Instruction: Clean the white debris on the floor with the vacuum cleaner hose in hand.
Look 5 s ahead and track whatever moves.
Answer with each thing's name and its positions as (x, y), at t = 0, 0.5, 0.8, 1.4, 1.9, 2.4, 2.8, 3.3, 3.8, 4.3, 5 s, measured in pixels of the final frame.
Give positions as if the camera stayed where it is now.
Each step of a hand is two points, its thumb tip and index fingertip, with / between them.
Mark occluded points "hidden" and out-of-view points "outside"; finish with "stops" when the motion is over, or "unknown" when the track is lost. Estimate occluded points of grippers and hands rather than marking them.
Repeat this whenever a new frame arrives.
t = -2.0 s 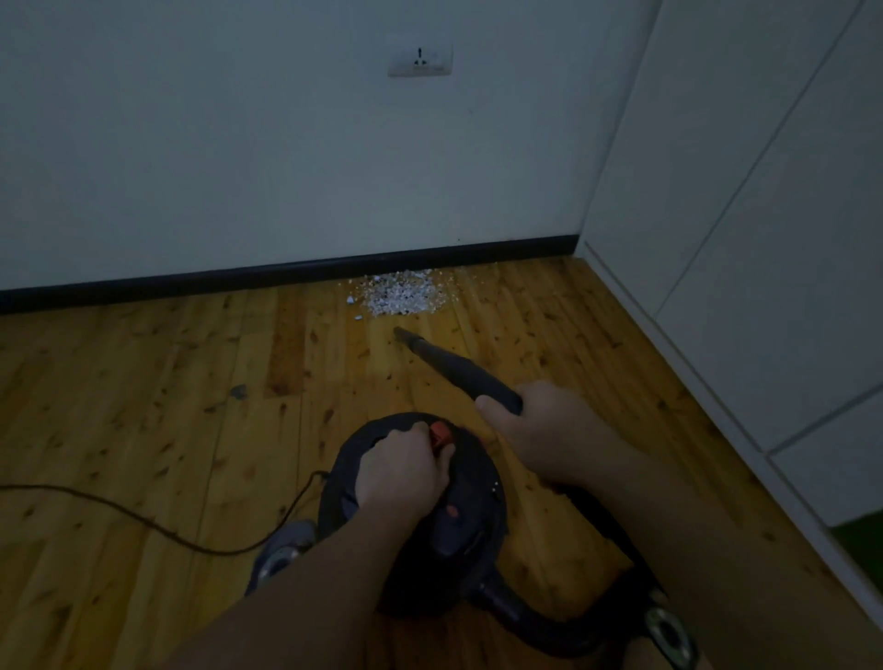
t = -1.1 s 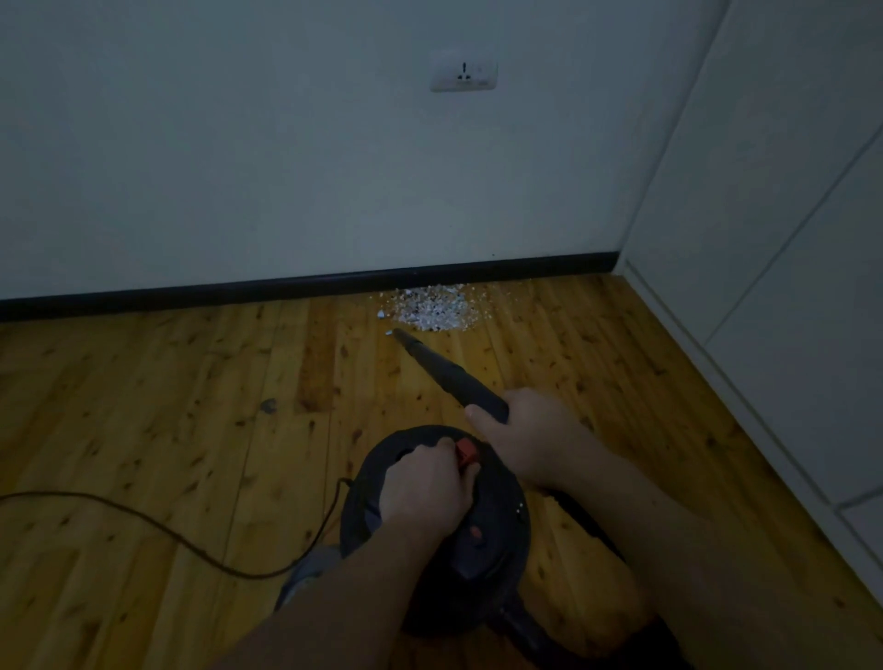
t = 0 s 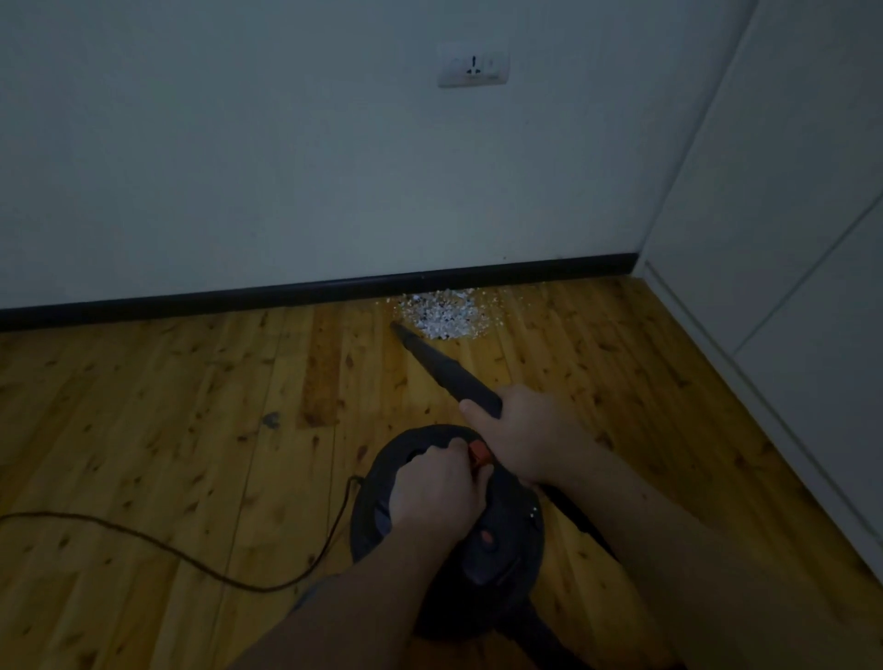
black canister vacuum cleaner: (448, 531) (453, 509) (461, 523) (471, 540) (473, 541) (480, 526) (487, 502) (498, 465) (508, 432) (517, 409) (519, 394)
black vacuum hose with nozzle: (470, 390) (483, 379) (508, 395) (565, 424) (595, 428) (604, 410) (603, 387) (602, 355) (616, 335) (626, 313) (610, 297)
left hand: (490, 456)/(464, 460) (493, 437)/(468, 443) (505, 446)/(476, 460) (516, 457)/(485, 470) (519, 455)/(486, 471) (526, 445)/(492, 462) (534, 427)/(500, 442) (546, 397)/(512, 410) (557, 373)/(523, 380) (562, 355)/(530, 364) (564, 341)/(532, 351)
right hand: (463, 394)/(493, 434) (476, 388)/(505, 421) (500, 403)/(529, 432) (560, 438)/(590, 475) (586, 440)/(619, 480) (597, 420)/(626, 454) (598, 398)/(621, 431) (595, 362)/(617, 398) (609, 340)/(623, 374) (618, 320)/(635, 352) (602, 301)/(616, 329)

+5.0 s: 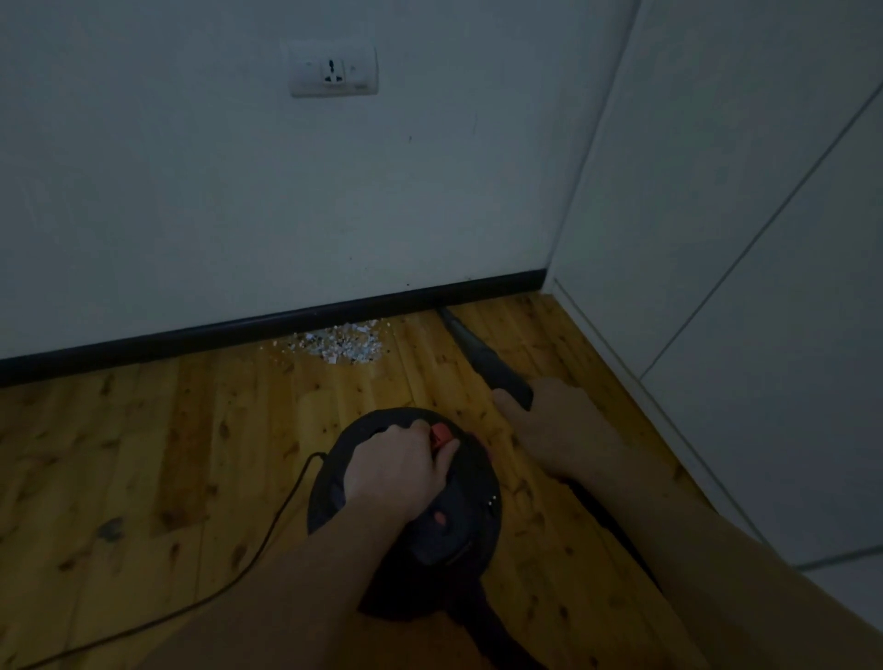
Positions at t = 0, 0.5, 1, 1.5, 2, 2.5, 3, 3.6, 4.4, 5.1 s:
black canister vacuum cleaner: (406, 510) (383, 540) (374, 601) (359, 668) outside outside outside outside (250, 607) (276, 606)
black vacuum hose with nozzle: (504, 378) (479, 397) (462, 461) (450, 543) (407, 569) (366, 557) (326, 549) (291, 533) (265, 474) (312, 477)
left hand: (456, 432)/(421, 442) (429, 451)/(399, 468) (423, 498)/(390, 518) (410, 545)/(373, 568) (380, 587)/(346, 601) (349, 580)/(314, 606) (313, 570)/(281, 594) (293, 545)/(267, 568) (281, 498)/(266, 524) (315, 491)/(294, 516)
right hand: (495, 386)/(514, 419) (472, 407)/(500, 446) (450, 478)/(489, 509) (437, 563)/(483, 599) (395, 592)/(445, 625) (348, 584)/(401, 600) (307, 577)/(364, 595) (272, 556)/(328, 570) (250, 490)/(292, 510) (295, 497)/(347, 519)

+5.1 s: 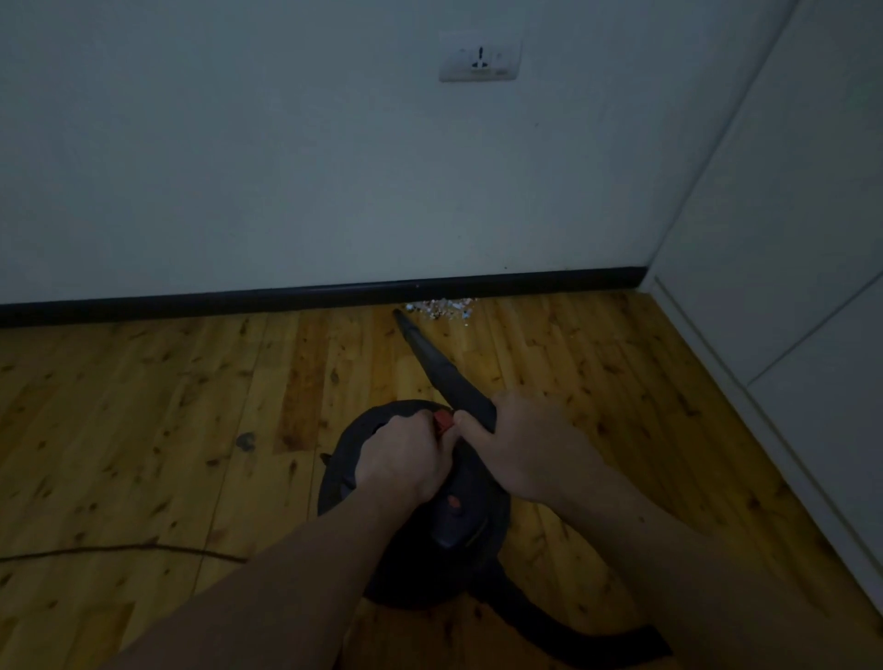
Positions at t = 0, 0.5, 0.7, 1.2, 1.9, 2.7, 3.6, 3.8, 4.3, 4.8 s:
black canister vacuum cleaner: (415, 500) (441, 502) (446, 502) (446, 498) (445, 576) outside (434, 591) (438, 575) (445, 537) (455, 505)
black vacuum hose with nozzle: (465, 394) (499, 395) (500, 397) (489, 392) (486, 467) (501, 545) (545, 442) (545, 428) (543, 402) (527, 379)
left hand: (454, 413)/(430, 434) (487, 419)/(455, 438) (488, 417)/(459, 437) (483, 413)/(462, 431) (487, 482)/(463, 497) (466, 553)/(429, 575) (489, 493)/(452, 507) (490, 481)/(454, 493) (497, 453)/(463, 468) (506, 429)/(472, 438)
right hand: (454, 405)/(488, 435) (490, 406)/(520, 431) (490, 407)/(520, 432) (482, 405)/(510, 432) (476, 482)/(513, 523) (491, 565)/(523, 603) (535, 456)/(557, 502) (537, 444)/(561, 492) (535, 412)/(557, 455) (518, 389)/(541, 428)

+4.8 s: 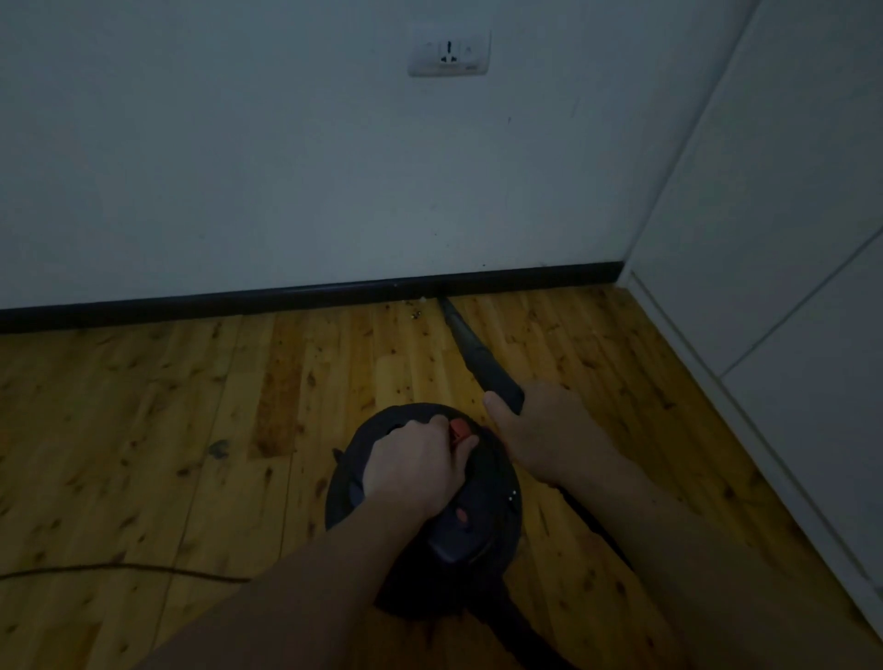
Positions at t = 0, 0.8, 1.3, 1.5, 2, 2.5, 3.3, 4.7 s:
black canister vacuum cleaner: (425, 508) (421, 515) (419, 527) (419, 526) (420, 514) (419, 508) (456, 478) (473, 473)
black vacuum hose with nozzle: (495, 377) (481, 384) (483, 401) (483, 396) (470, 382) (436, 381) (516, 358) (548, 341)
left hand: (476, 428)/(443, 439) (468, 431)/(436, 447) (466, 438)/(435, 455) (468, 437)/(437, 455) (468, 433)/(436, 447) (455, 431)/(438, 446) (512, 412)/(478, 420) (530, 406)/(499, 419)
right hand: (485, 388)/(510, 426) (471, 396)/(498, 431) (473, 411)/(499, 448) (475, 406)/(500, 436) (463, 391)/(486, 425) (431, 392)/(455, 426) (510, 365)/(529, 404) (545, 348)/(564, 391)

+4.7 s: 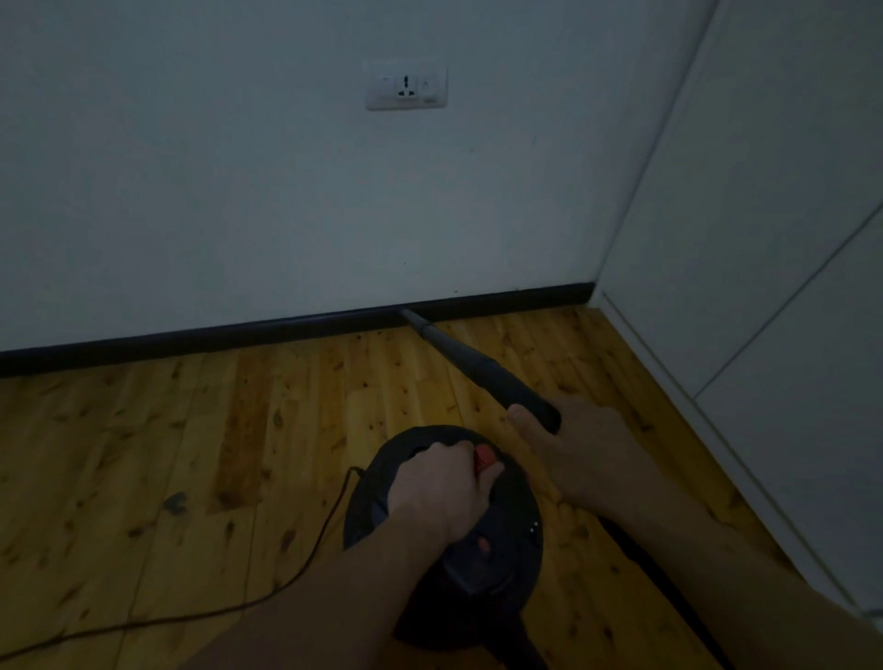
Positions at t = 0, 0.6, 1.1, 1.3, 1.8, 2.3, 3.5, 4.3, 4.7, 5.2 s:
black canister vacuum cleaner: (444, 533) (486, 532) (501, 526) (506, 524) (497, 545) outside outside outside outside (192, 662)
black vacuum hose with nozzle: (516, 391) (626, 377) (658, 367) (657, 375) (686, 412) (716, 548) (537, 660) (318, 545) (262, 476) (183, 436)
left hand: (502, 456)/(471, 470) (543, 459)/(507, 469) (556, 455)/(519, 464) (560, 453)/(523, 462) (551, 465)/(514, 478) (547, 576)/(506, 588) outside (304, 640)/(270, 644) (279, 567)/(251, 575) (267, 559)/(242, 559)
right hand: (512, 400)/(535, 442) (620, 384)/(639, 433) (652, 374)/(660, 420) (649, 380)/(662, 428) (682, 420)/(708, 474) (705, 559)/(746, 634) outside (305, 604)/(344, 605) (253, 535)/(292, 529) (167, 451)/(236, 483)

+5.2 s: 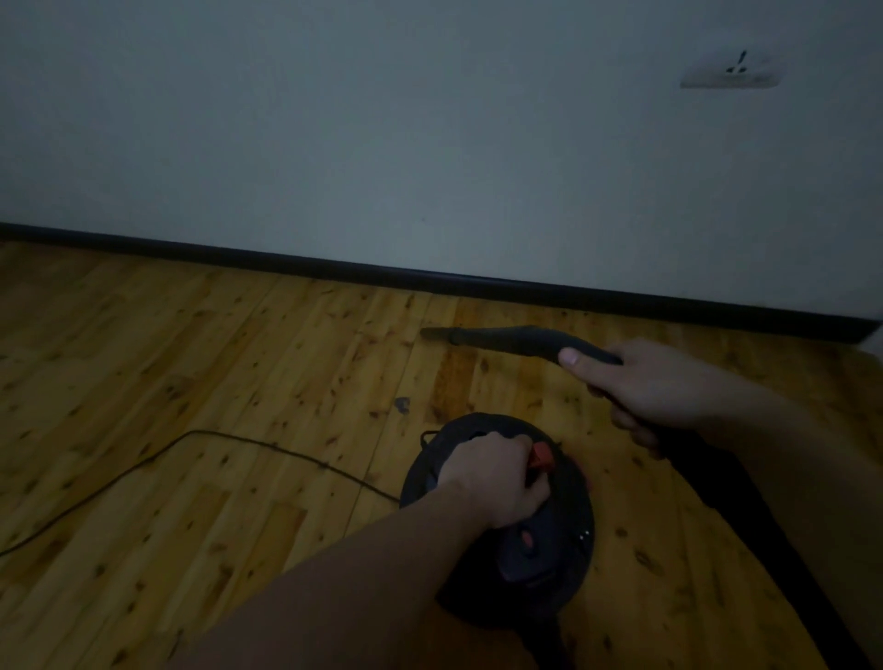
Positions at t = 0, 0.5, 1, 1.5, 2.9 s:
black canister vacuum cleaner: (499, 518) (505, 545) (532, 566) (532, 567) (498, 581)
black vacuum hose with nozzle: (566, 347) (611, 385) (622, 427) (544, 451) (493, 508)
left hand: (548, 469)/(521, 462) (556, 496)/(528, 488) (583, 542)/(546, 504) (550, 579)/(543, 520) (538, 419)/(529, 419)
right hand: (557, 354)/(594, 396) (612, 399)/(656, 442) (614, 443)/(637, 483) (553, 475)/(555, 471) (473, 532)/(505, 494)

